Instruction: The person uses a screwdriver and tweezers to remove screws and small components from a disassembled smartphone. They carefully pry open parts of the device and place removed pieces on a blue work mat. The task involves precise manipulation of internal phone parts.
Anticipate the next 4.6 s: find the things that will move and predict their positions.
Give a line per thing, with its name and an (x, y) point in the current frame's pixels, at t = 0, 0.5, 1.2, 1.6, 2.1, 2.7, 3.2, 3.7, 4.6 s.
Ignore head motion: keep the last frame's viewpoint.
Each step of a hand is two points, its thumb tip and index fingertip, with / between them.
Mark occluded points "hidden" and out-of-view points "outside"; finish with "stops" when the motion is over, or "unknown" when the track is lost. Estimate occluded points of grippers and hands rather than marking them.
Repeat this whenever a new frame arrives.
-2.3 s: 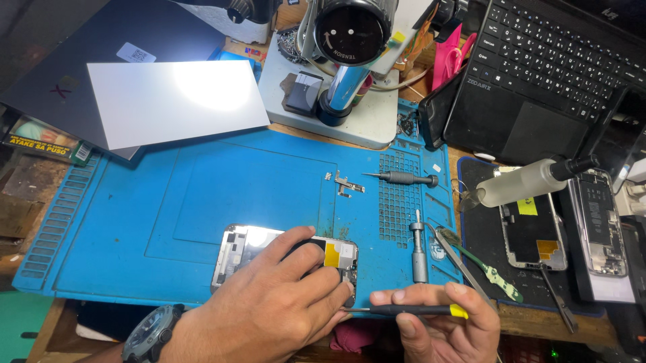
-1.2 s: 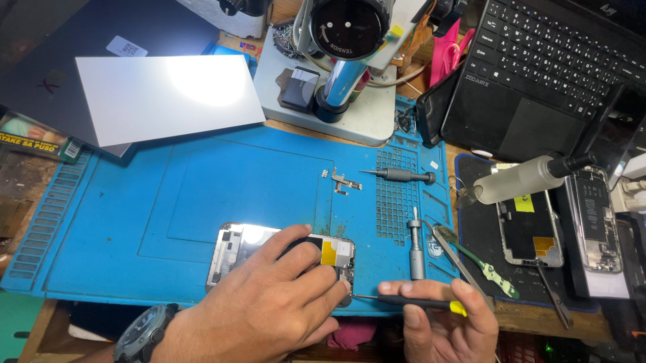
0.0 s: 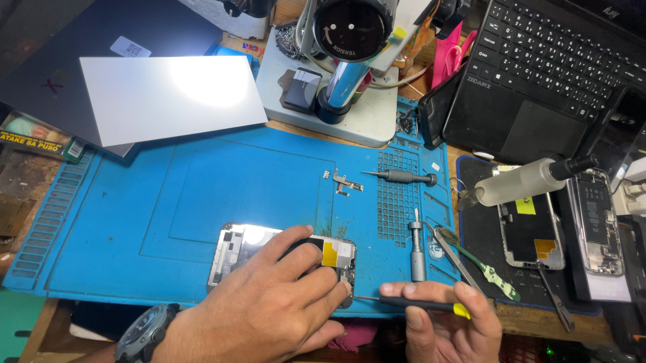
black precision screwdriver with yellow tag: (418, 304) (411, 313) (412, 313) (416, 304) (411, 301) (408, 303) (406, 305) (396, 313) (396, 312)
left hand: (335, 337)/(339, 294) (344, 324)/(337, 298) (344, 325)/(341, 295) (341, 329)/(338, 295) (339, 332)/(339, 295) (338, 333)/(338, 297) (339, 333)/(340, 294) (336, 333)/(340, 294) (334, 331)/(338, 295)
right hand: (420, 309)/(467, 281) (407, 320)/(458, 289) (410, 318)/(461, 286) (412, 314)/(460, 282) (411, 310)/(457, 280) (408, 312)/(452, 283) (407, 311)/(445, 280) (387, 308)/(401, 292) (378, 310)/(431, 296)

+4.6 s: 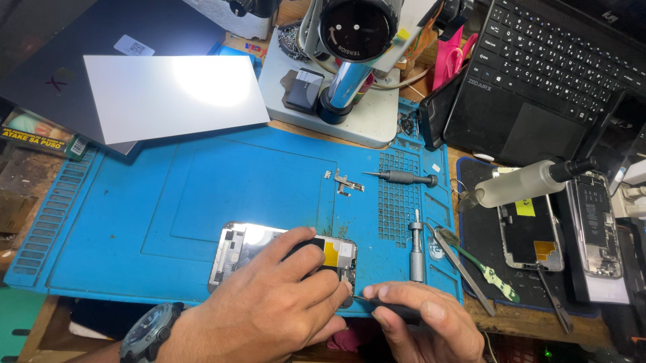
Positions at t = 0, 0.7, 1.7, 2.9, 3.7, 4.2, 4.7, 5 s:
black precision screwdriver with yellow tag: (398, 311) (392, 309) (402, 305) (392, 306) (395, 304) (393, 304) (412, 298) (413, 300)
right hand: (379, 309)/(432, 295) (366, 310)/(412, 291) (388, 309)/(445, 288) (383, 314)/(412, 292) (384, 316)/(415, 281) (385, 308)/(420, 282) (407, 308)/(462, 280) (410, 306)/(463, 278)

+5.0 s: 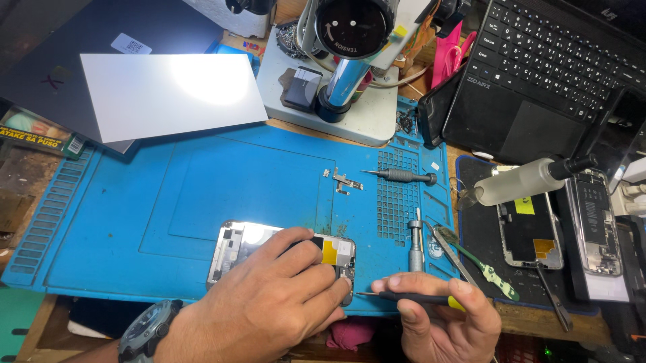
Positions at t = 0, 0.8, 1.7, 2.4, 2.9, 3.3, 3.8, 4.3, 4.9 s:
black precision screwdriver with yellow tag: (412, 297) (406, 300) (404, 299) (396, 306) (394, 306) (400, 298) (400, 300) (399, 301) (394, 306)
right hand: (408, 304)/(462, 276) (399, 307)/(452, 281) (394, 307)/(444, 284) (374, 323)/(428, 298) (378, 322)/(434, 294) (390, 305)/(438, 275) (386, 307)/(435, 281) (382, 310)/(432, 291) (372, 317)/(425, 296)

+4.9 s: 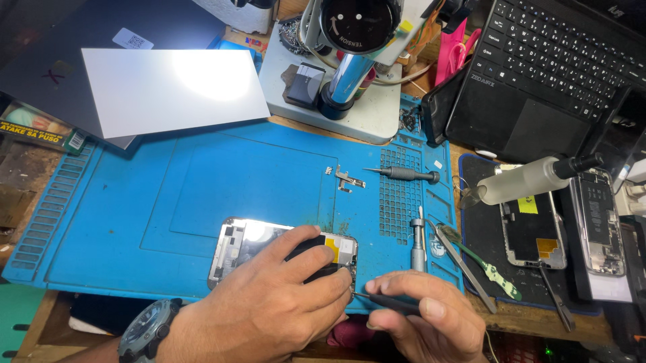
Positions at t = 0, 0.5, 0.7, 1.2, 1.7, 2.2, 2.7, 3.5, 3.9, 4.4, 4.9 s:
black precision screwdriver with yellow tag: (396, 305) (393, 304) (389, 305) (391, 303) (391, 302) (458, 301) (374, 241) (429, 269) (394, 247) (449, 231) (465, 218)
left hand: (331, 317)/(347, 291) (332, 317)/(346, 293) (330, 318)/(345, 295) (334, 317)/(346, 291) (333, 318)/(345, 293) (341, 320)/(349, 292) (319, 318)/(330, 249) (316, 311)/(344, 278) (319, 313)/(347, 280) (323, 310)/(339, 261) (318, 309)/(335, 257)
right hand: (373, 316)/(428, 296) (386, 309)/(416, 283) (366, 315)/(412, 296) (378, 306)/(418, 286) (376, 319)/(416, 296) (437, 301)/(507, 260) (377, 272)/(388, 240) (426, 279)/(480, 254) (389, 268)/(403, 232) (434, 245)/(457, 216) (463, 228)/(478, 210)

